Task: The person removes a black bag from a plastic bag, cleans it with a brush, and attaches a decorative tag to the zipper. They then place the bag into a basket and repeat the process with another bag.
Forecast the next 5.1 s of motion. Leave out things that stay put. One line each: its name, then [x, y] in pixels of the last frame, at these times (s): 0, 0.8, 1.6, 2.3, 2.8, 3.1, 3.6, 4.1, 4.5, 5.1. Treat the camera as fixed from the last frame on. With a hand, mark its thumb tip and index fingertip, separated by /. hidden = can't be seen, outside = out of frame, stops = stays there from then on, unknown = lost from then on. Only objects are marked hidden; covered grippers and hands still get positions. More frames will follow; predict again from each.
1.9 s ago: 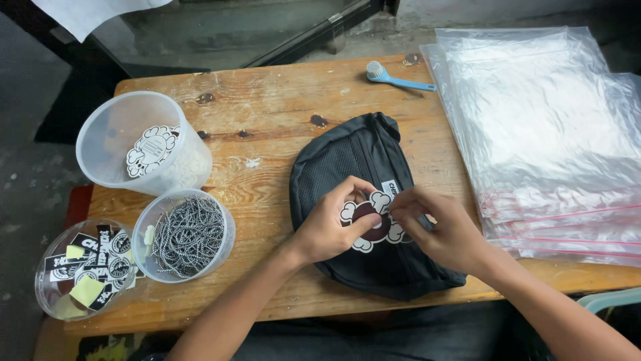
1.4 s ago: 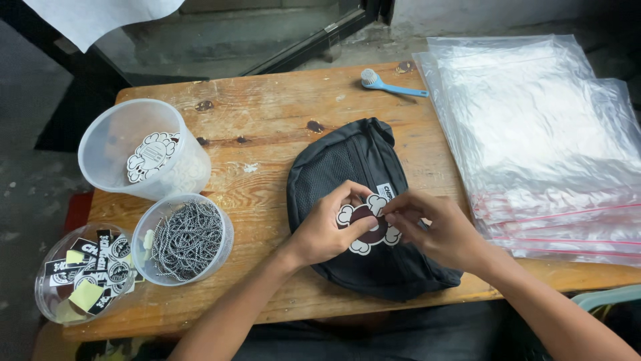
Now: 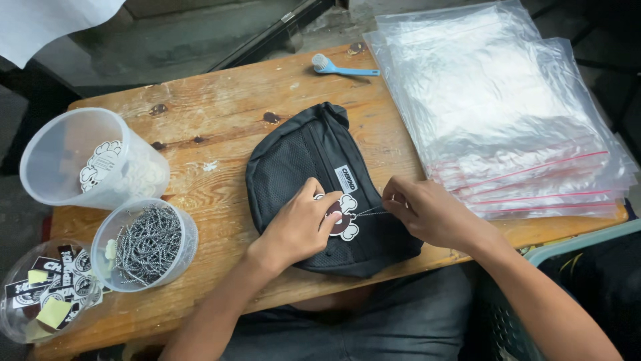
brown and white crossbones tag: [334, 218] [348, 221] [335, 218] stops
silver ball chain: [370, 212] [379, 220] [391, 206] [396, 210] [402, 212] [400, 213] [398, 217] stops
left hand: [337, 215]/[341, 197] [364, 210]/[364, 209] [384, 218]/[392, 199] [389, 205]/[392, 204] [405, 215]/[404, 215] [398, 217]/[397, 216] [395, 222]/[392, 222] stops
right hand: [390, 204]/[387, 202] [402, 210]/[395, 213] [404, 208]/[404, 191] [405, 219]/[411, 209] [408, 240]/[409, 226] [413, 231]/[414, 232] [413, 226]/[411, 224] stops

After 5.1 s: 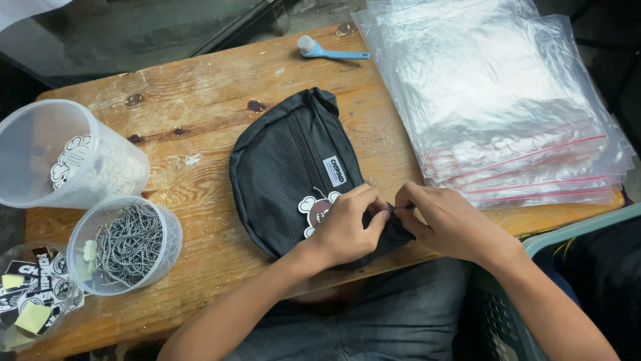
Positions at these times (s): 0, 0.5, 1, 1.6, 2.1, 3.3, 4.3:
silver ball chain: [389, 208] [387, 206] [386, 207] [376, 213] [375, 214] [379, 211] [381, 212]
right hand: [404, 215]/[403, 212] [402, 214]/[405, 210] [403, 214]/[407, 208] [402, 214]/[407, 211] [401, 214]/[405, 209] [396, 209]/[398, 206] [393, 223]/[396, 229]

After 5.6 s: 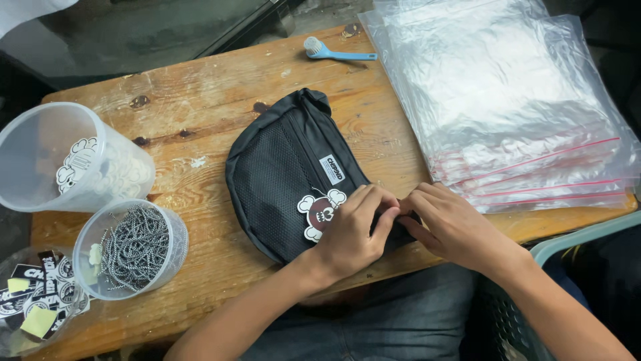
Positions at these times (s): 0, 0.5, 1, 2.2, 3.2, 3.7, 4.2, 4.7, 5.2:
silver ball chain: [395, 207] [388, 206] [388, 206] [388, 214] [370, 216] [364, 214] [372, 215] stops
left hand: [397, 207]/[396, 208] [387, 207]/[387, 211] [389, 206]/[388, 211] [389, 212]/[388, 218] [316, 203]/[334, 188] [331, 213]/[326, 207] [353, 204]/[351, 208] [360, 206]/[364, 198] [362, 207]/[370, 205]
right hand: [403, 220]/[408, 217] [399, 218]/[402, 218] [399, 216]/[402, 217] [397, 221]/[403, 222] [405, 228]/[413, 226] [396, 207]/[396, 212] [383, 202]/[384, 210] [390, 214]/[379, 206] [383, 203]/[384, 189]

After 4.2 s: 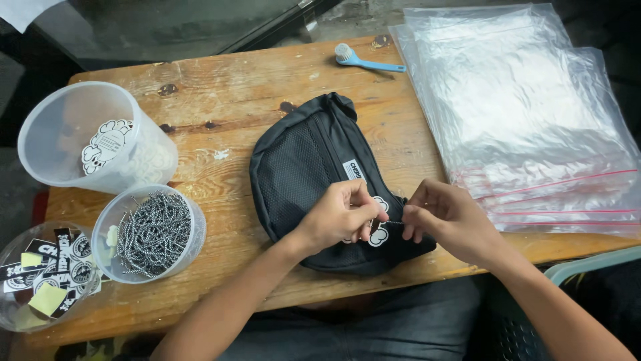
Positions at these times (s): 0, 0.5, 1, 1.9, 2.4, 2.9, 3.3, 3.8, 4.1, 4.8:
left hand: [377, 210]/[374, 213] [383, 212]/[387, 205] [386, 213]/[393, 212] [388, 209]/[396, 211] [384, 211]/[387, 213] [384, 217]/[391, 218] [391, 219]/[389, 220] [390, 216]/[388, 217] [391, 215]/[395, 217] [388, 211]/[397, 212]
right hand: [408, 211]/[407, 219] [412, 222]/[402, 214] [405, 211]/[407, 198] [395, 211]/[408, 200] [391, 219]/[402, 209] [391, 216]/[403, 212] [397, 216]/[396, 208] [398, 218]/[396, 214] [395, 218]/[403, 216] [402, 212]/[403, 215]

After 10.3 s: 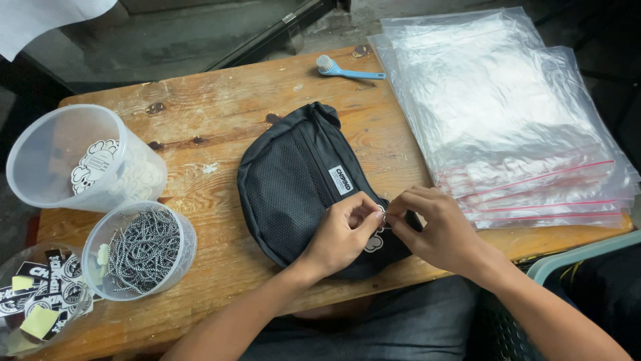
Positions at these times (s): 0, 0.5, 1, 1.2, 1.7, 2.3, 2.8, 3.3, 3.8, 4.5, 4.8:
black zip bag: [314, 193] [314, 193] [314, 193] [314, 193] [314, 193] [314, 193] [314, 193] [314, 193] [296, 193] [285, 195] [378, 217]
brown and white crossbones tag: [363, 228] [363, 228] [363, 228] [363, 228] [363, 228] [363, 228] [353, 227] [315, 232] [299, 223] [259, 239] [314, 244]
silver ball chain: [386, 219] [388, 220] [388, 227] [387, 225] [383, 219] [382, 220] [369, 215] [352, 225] [336, 235] [281, 267] [294, 270]
left hand: [379, 213]/[384, 214] [380, 214]/[386, 217] [375, 218]/[378, 219] [373, 216]/[377, 216] [374, 211]/[379, 214] [374, 210]/[379, 212] [359, 202]/[365, 199] [348, 307]/[348, 302] [333, 297]/[345, 300] [262, 286]/[239, 295] [275, 261]/[267, 257]
right hand: [389, 219]/[391, 221] [396, 212]/[390, 212] [397, 214]/[389, 217] [390, 214]/[387, 213] [388, 213]/[388, 212] [390, 214]/[396, 225] [366, 250]/[360, 226] [332, 238]/[317, 211] [301, 226]/[299, 198] [319, 130]/[339, 132] [460, 206]/[483, 231]

